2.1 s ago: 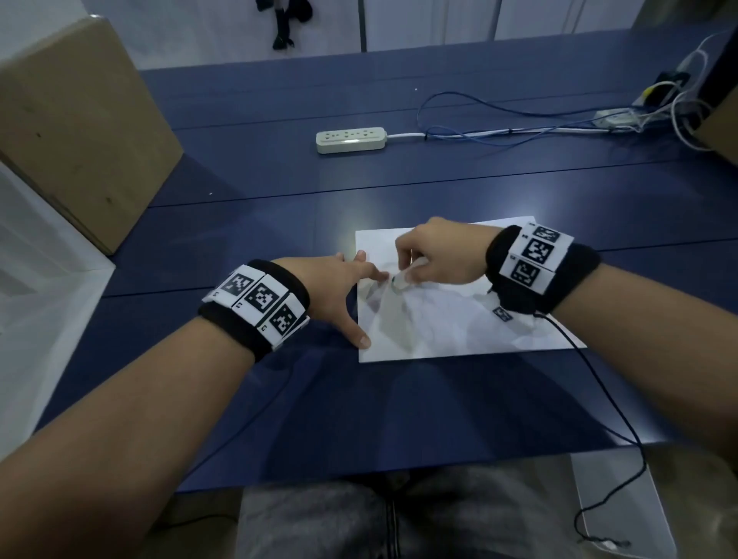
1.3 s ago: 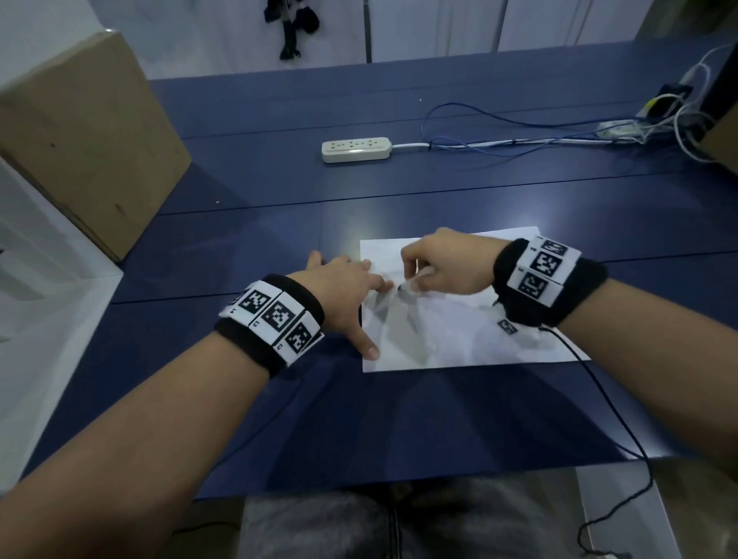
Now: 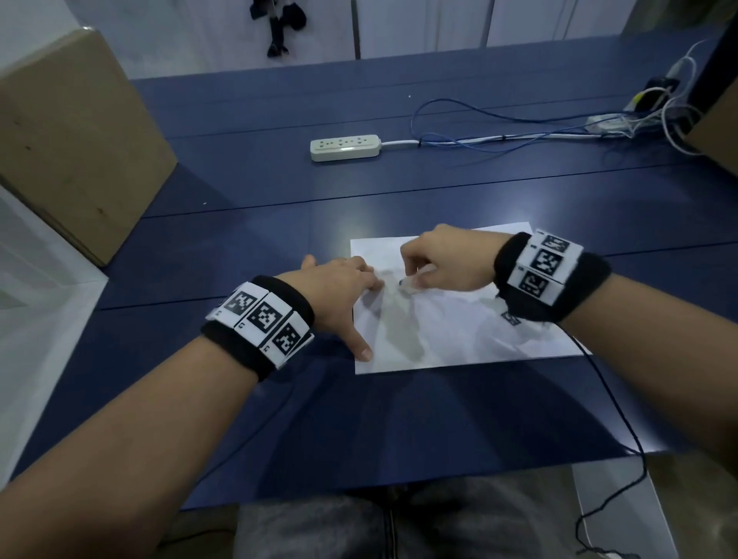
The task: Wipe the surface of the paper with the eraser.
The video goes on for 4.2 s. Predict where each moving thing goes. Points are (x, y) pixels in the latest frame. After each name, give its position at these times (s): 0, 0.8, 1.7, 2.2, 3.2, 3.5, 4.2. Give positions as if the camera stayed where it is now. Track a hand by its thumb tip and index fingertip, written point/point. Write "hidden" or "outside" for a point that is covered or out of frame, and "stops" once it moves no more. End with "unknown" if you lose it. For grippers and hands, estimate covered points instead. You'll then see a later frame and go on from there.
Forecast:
small white eraser: (408, 282) (408, 279) (411, 313) (416, 332) (412, 277) (413, 314) (416, 327)
left hand: (372, 360)/(377, 285) (372, 361)/(377, 284) (371, 361)/(376, 286) (371, 360)/(379, 287) (388, 361)/(379, 289) stops
right hand: (408, 286)/(416, 281) (407, 280)/(416, 274) (417, 311)/(421, 307) (419, 334)/(422, 329) (406, 278)/(420, 270) (416, 308)/(419, 304) (422, 324)/(423, 321)

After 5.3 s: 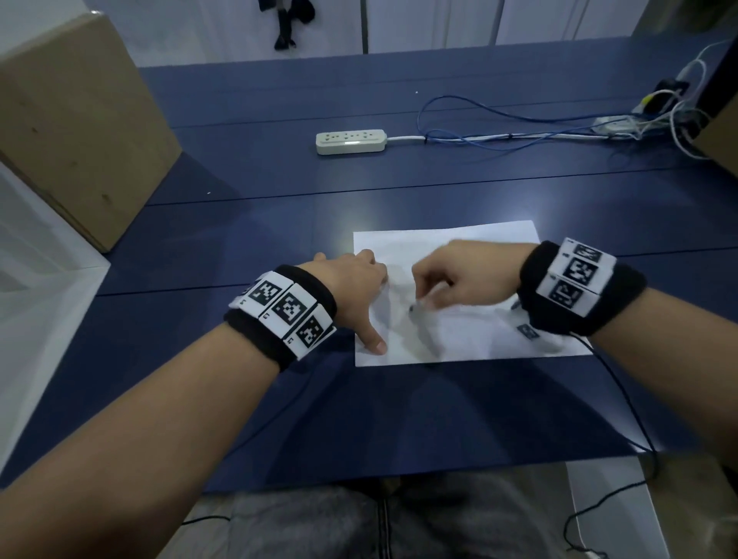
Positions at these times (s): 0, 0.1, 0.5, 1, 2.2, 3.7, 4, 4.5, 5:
small white eraser: (420, 307) (421, 330) (424, 334) (419, 293) (428, 297) (430, 294) (436, 336) (429, 290) (429, 281)
left hand: (385, 353)/(377, 289) (386, 354)/(376, 290) (386, 354)/(376, 289) (386, 354)/(377, 287) (386, 356)/(379, 286) (387, 356)/(375, 289) (387, 356)/(381, 286) (386, 354)/(393, 281) (390, 355)/(394, 283)
right hand: (426, 304)/(430, 301) (429, 330)/(429, 327) (431, 330)/(431, 328) (422, 294)/(428, 288) (429, 298)/(434, 292) (430, 296)/(434, 291) (441, 331)/(441, 327) (431, 293)/(436, 287) (427, 280)/(439, 274)

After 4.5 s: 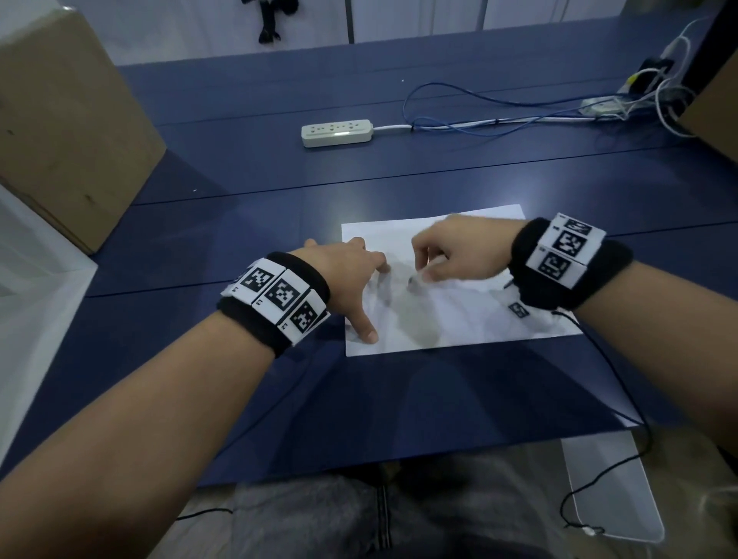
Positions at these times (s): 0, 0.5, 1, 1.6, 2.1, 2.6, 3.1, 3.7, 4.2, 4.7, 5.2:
small white eraser: (419, 279) (418, 269) (426, 287) (427, 303) (425, 263) (430, 270) (434, 321) (432, 264) (437, 277) (443, 334) (443, 305)
left hand: (377, 344)/(383, 272) (381, 345)/(384, 274) (391, 339)/(382, 276) stops
right hand: (420, 281)/(426, 275) (416, 269)/(428, 263) (430, 288)/(436, 284) (429, 294)/(433, 290) (424, 267)/(435, 260) (431, 273)/(441, 267) (439, 313)/(442, 309) (428, 267)/(439, 260) (440, 280)/(444, 274) (450, 328)/(449, 324) (447, 299)/(448, 294)

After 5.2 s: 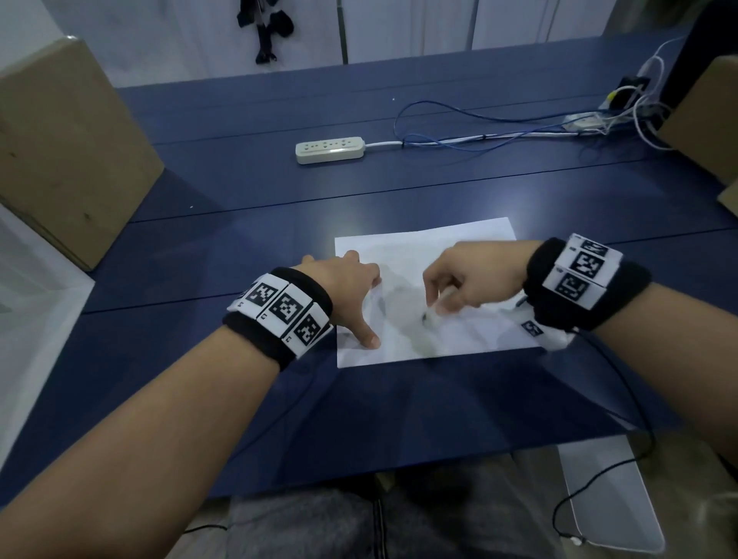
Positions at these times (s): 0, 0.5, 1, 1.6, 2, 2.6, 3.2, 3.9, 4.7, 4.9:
small white eraser: (432, 315) (434, 275) (430, 292) (435, 305) (428, 290) (463, 271) (447, 248) (446, 267) (448, 281) (444, 237)
left hand: (381, 351)/(372, 287) (381, 350)/(373, 286) (381, 350)/(374, 286) (383, 348)/(377, 282) (381, 348)/(376, 283) (389, 329)/(380, 278) (431, 292)/(416, 253) (431, 293)/(413, 255) (429, 291)/(410, 259) (430, 291)/(416, 255)
right hand: (436, 309)/(437, 304) (429, 277)/(443, 272) (432, 296)/(439, 291) (433, 304)/(446, 295) (425, 291)/(438, 282) (462, 273)/(472, 266) (450, 244)/(453, 240) (450, 263)/(455, 261) (455, 277)/(456, 273) (446, 235)/(450, 232)

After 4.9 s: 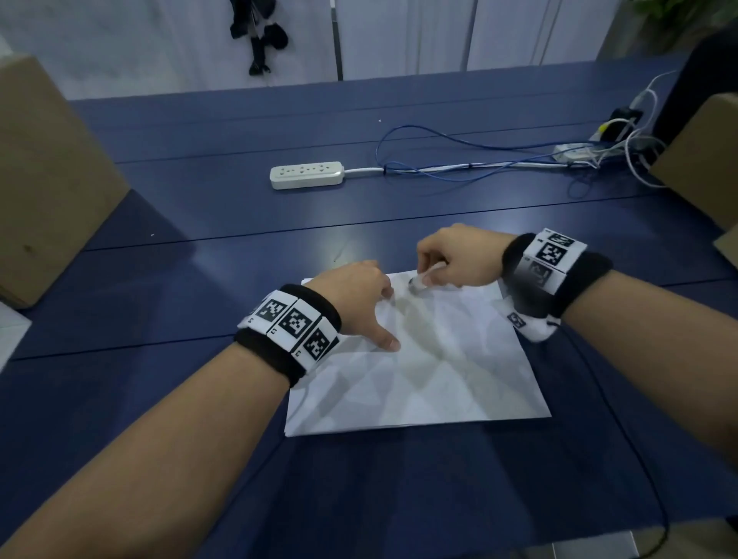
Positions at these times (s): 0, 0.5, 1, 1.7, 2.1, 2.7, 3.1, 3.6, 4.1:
small white eraser: (417, 282) (424, 299) (427, 329) (430, 322) (434, 331) (430, 281) (433, 280) (438, 325) (444, 336)
right hand: (420, 281)/(425, 277) (428, 301)/(432, 297) (434, 328)/(434, 324) (437, 317)/(438, 313) (440, 324)/(439, 319) (429, 279)/(436, 274) (434, 282)/(439, 278) (446, 319)/(446, 316) (453, 332)/(447, 329)

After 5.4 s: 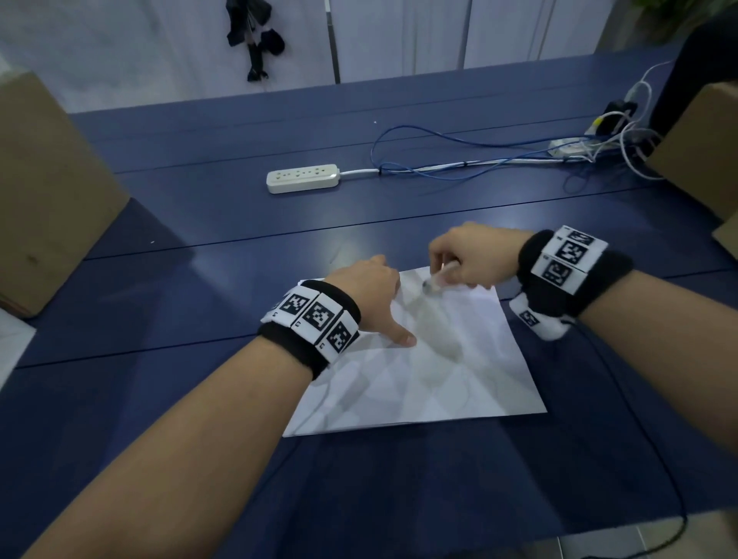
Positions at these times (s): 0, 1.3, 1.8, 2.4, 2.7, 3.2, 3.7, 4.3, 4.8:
small white eraser: (432, 285) (436, 273) (440, 306) (436, 289) (444, 323) (441, 278) (447, 290) (444, 308) (447, 281)
left hand: (414, 343)/(389, 297) (415, 343)/(396, 293) (415, 342)/(394, 293) (414, 342)/(397, 294) (414, 345)/(412, 282) stops
right hand: (433, 285)/(442, 279) (434, 272)/(445, 267) (445, 307)/(448, 303) (438, 290)/(443, 285) (449, 319)/(448, 316) (443, 278)/(448, 274) (449, 292)/(455, 289) (446, 304)/(449, 299) (447, 280)/(456, 276)

